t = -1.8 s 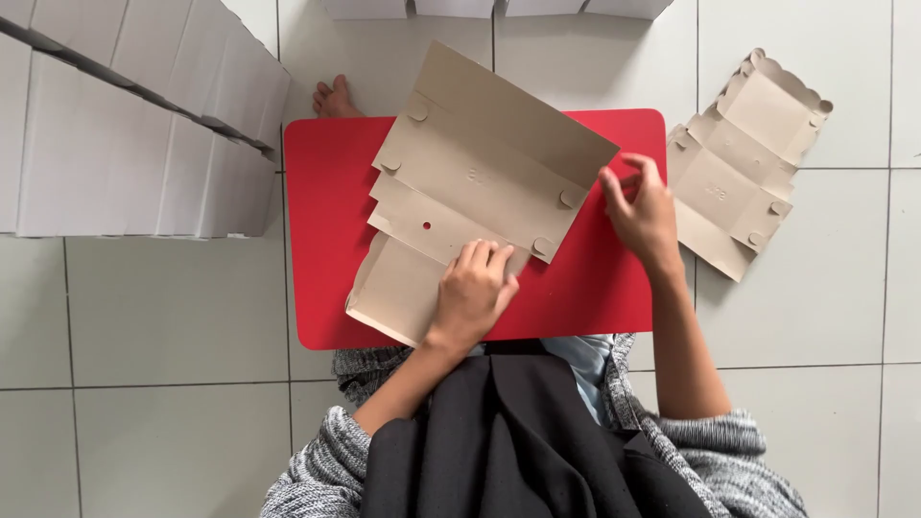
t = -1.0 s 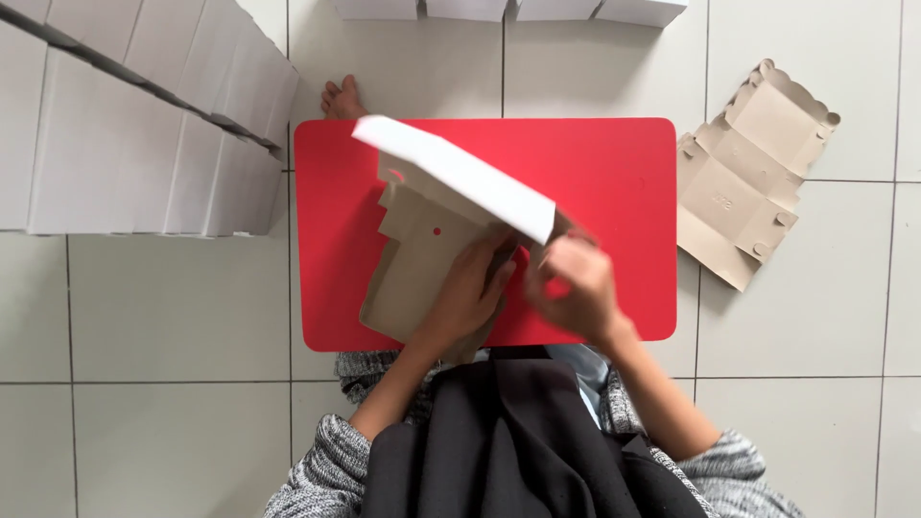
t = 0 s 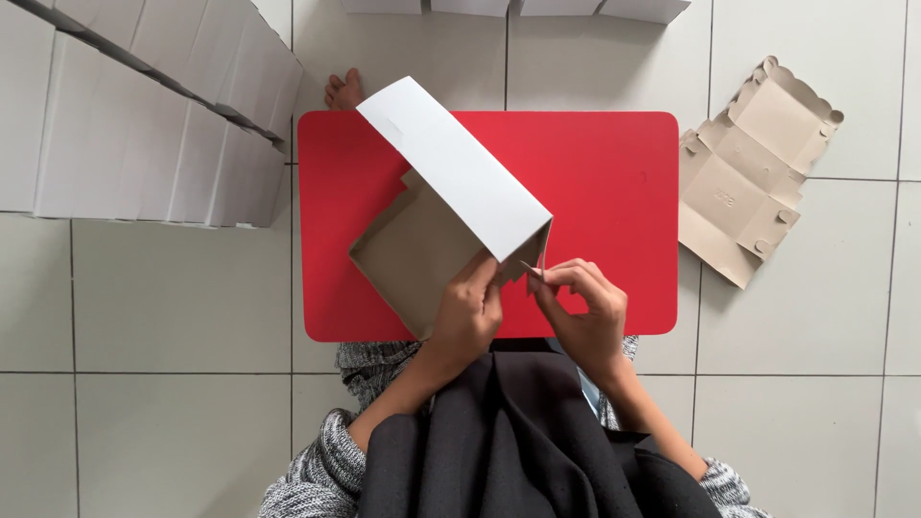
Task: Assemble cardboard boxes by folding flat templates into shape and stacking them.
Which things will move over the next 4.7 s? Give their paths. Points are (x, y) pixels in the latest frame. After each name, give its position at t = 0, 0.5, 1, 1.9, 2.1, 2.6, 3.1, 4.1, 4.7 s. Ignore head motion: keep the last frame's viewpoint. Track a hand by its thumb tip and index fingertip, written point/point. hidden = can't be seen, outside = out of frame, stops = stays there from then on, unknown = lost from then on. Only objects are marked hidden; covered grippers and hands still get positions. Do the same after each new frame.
white and brown cardboard box: (449, 216) (450, 217) (446, 211) (462, 191) (444, 205) (437, 207) (443, 203) (501, 218) (499, 216)
left hand: (491, 271)/(510, 258) (500, 282)/(515, 270) (507, 285)/(514, 252) (500, 264)/(503, 248) (505, 259)/(503, 244) (505, 268)/(506, 249) (501, 264)/(495, 239) (556, 291)/(575, 271) (528, 215)/(536, 213)
right hand: (529, 278)/(539, 284) (524, 272)/(529, 290) (509, 275)/(515, 270) (528, 260)/(534, 265) (523, 263)/(525, 263) (523, 263)/(521, 267) (501, 276)/(523, 270) (577, 245)/(592, 189) (558, 218)/(583, 178)

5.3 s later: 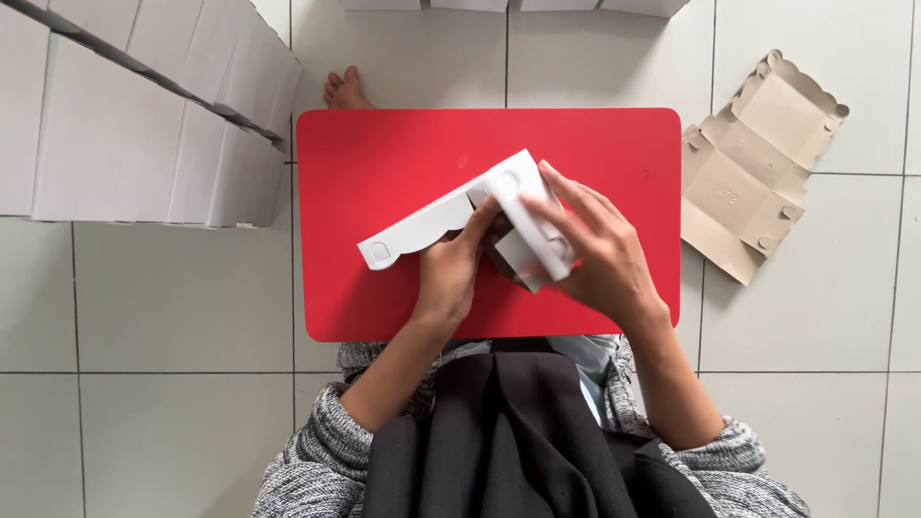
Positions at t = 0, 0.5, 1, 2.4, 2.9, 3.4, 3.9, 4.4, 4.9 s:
white and brown cardboard box: (497, 216) (484, 217) (481, 217) (488, 213) (501, 216) (495, 211) (489, 202) (492, 202) (502, 250)
left hand: (495, 198)/(500, 203) (496, 213)/(506, 206) (497, 213)/(508, 221) (538, 270)/(526, 216) (552, 253)/(545, 217) (539, 240)/(523, 207) (530, 235)/(518, 213) (526, 261)/(496, 216) (321, 212)/(373, 175)
right hand: (518, 255)/(521, 198) (514, 217)/(516, 209) (517, 207)/(517, 210) (508, 228)/(492, 202) (520, 231)/(526, 183) (545, 239)/(551, 233) (539, 233)/(544, 236) (538, 247)/(539, 223) (601, 180)/(582, 185)

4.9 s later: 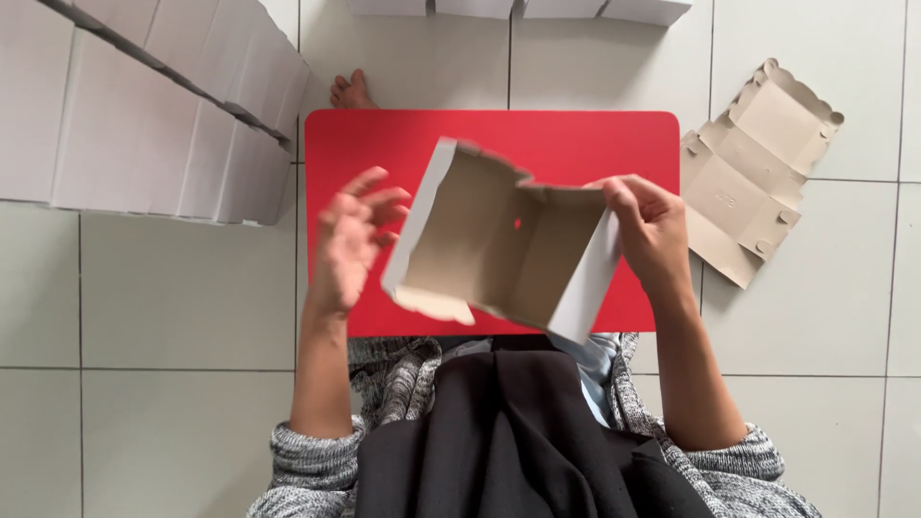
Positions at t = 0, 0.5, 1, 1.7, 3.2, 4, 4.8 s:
white and brown cardboard box: (504, 245) (541, 275) (521, 241) (500, 219) outside hidden hidden
white and brown cardboard box: (755, 170) (755, 170) (755, 170) (755, 170) (755, 170) (755, 170) (738, 185)
left hand: (329, 203)/(379, 170) (507, 260)/(495, 200) (484, 239)/(485, 185) (499, 276)/(514, 217) outside (666, 188)/(694, 165) (657, 268)/(660, 260)
right hand: (601, 177)/(583, 182) (559, 216)/(569, 179) (523, 315)/(515, 271) (559, 228)/(571, 216) outside (688, 187)/(742, 164) (715, 255)/(716, 236)

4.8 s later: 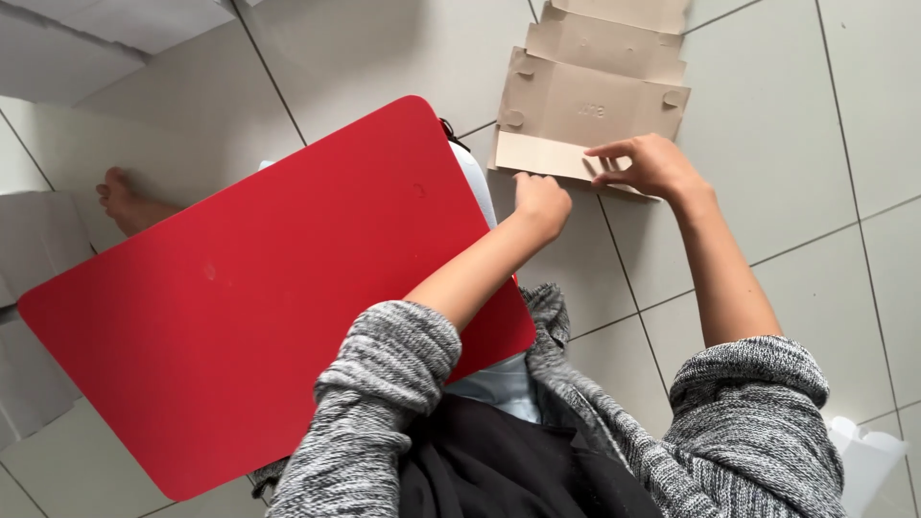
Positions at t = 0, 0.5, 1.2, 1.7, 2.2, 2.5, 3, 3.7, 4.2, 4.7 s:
white and brown cardboard box: (597, 79) (647, 31) (276, 233) (267, 283) (302, 289) (316, 314) (329, 315) (334, 309) (337, 315) (332, 320)
left hand: (546, 217)/(549, 204) (553, 232)/(536, 209) (21, 195)/(127, 137) (232, 378)/(218, 351) (324, 442)/(311, 400) (290, 459)/(291, 445) (331, 351)/(246, 334) (306, 334)/(238, 316) (308, 337)/(254, 286) (279, 339)/(228, 297)
right hand: (594, 184)/(591, 157) (738, 37)/(733, 47) (366, 392)/(372, 384) (341, 352)/(338, 327) (407, 400)/(362, 337) (442, 402)/(405, 389) (357, 344)/(319, 311) (294, 269)/(270, 237) (333, 293)/(319, 246) (345, 291)/(324, 251)

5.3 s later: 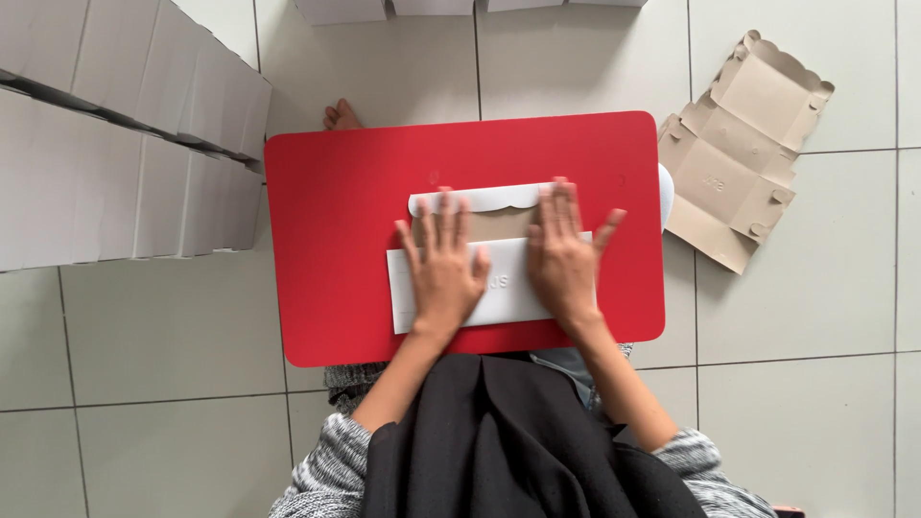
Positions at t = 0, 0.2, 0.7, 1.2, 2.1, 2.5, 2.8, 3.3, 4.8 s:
white and brown cardboard box: (492, 259) (491, 260) (501, 247) (466, 245) (448, 234) (444, 239) (445, 236) (487, 255) (472, 299)
left hand: (482, 251)/(464, 199) (472, 248)/(460, 200) (448, 193)/(445, 190) (575, 294)/(540, 270) (524, 290)/(532, 275) (527, 300)/(536, 276) (548, 309)/(545, 282) (469, 360)/(474, 378) (501, 380)/(472, 344)
right hand: (534, 226)/(541, 188) (532, 230)/(529, 193) (574, 214)/(574, 204) (564, 257)/(575, 275) (537, 280)/(549, 287) (534, 282)/(539, 295) (525, 284)/(539, 292) (623, 198)/(609, 118) (517, 321)/(528, 337)

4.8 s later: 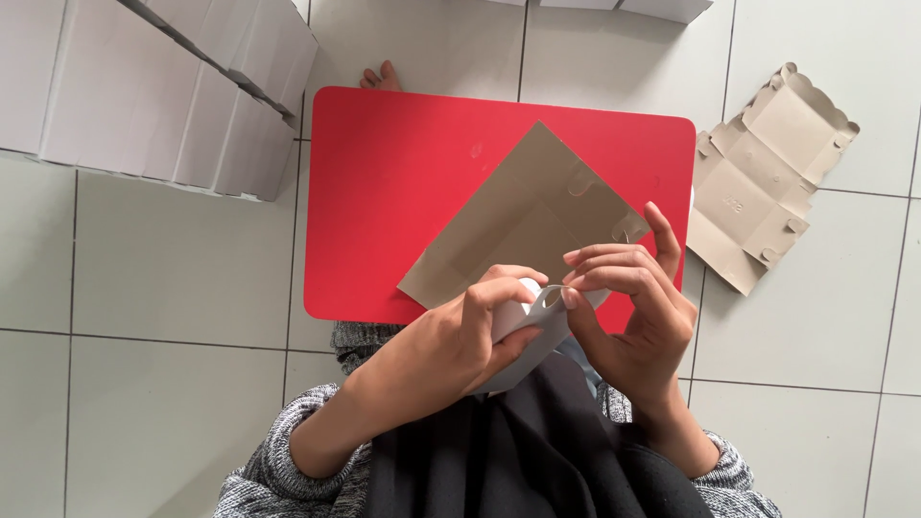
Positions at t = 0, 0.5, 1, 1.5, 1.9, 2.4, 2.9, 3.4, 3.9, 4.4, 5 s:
white and brown cardboard box: (525, 252) (526, 252) (529, 249) (527, 245) (543, 251) (520, 188) (511, 186) (507, 190) (468, 201) (449, 193) (473, 205)
left hand: (541, 334)/(521, 293) (537, 335)/(524, 306) (543, 344)/(529, 326) (549, 347)/(542, 341) (554, 322)/(536, 308) (436, 293)/(467, 264) (538, 295)/(543, 240) (510, 263)/(531, 243) (521, 264)/(531, 237) (493, 261)/(486, 262) (522, 267)/(520, 272)
right hand: (567, 278)/(576, 294) (567, 280)/(581, 297) (561, 290)/(578, 299) (559, 302)/(568, 232) (614, 300)/(620, 250) (493, 311)/(488, 288) (650, 211)/(692, 175) (661, 157)/(655, 139) (515, 293)/(539, 227) (567, 275)/(591, 275) (545, 276)/(545, 285)

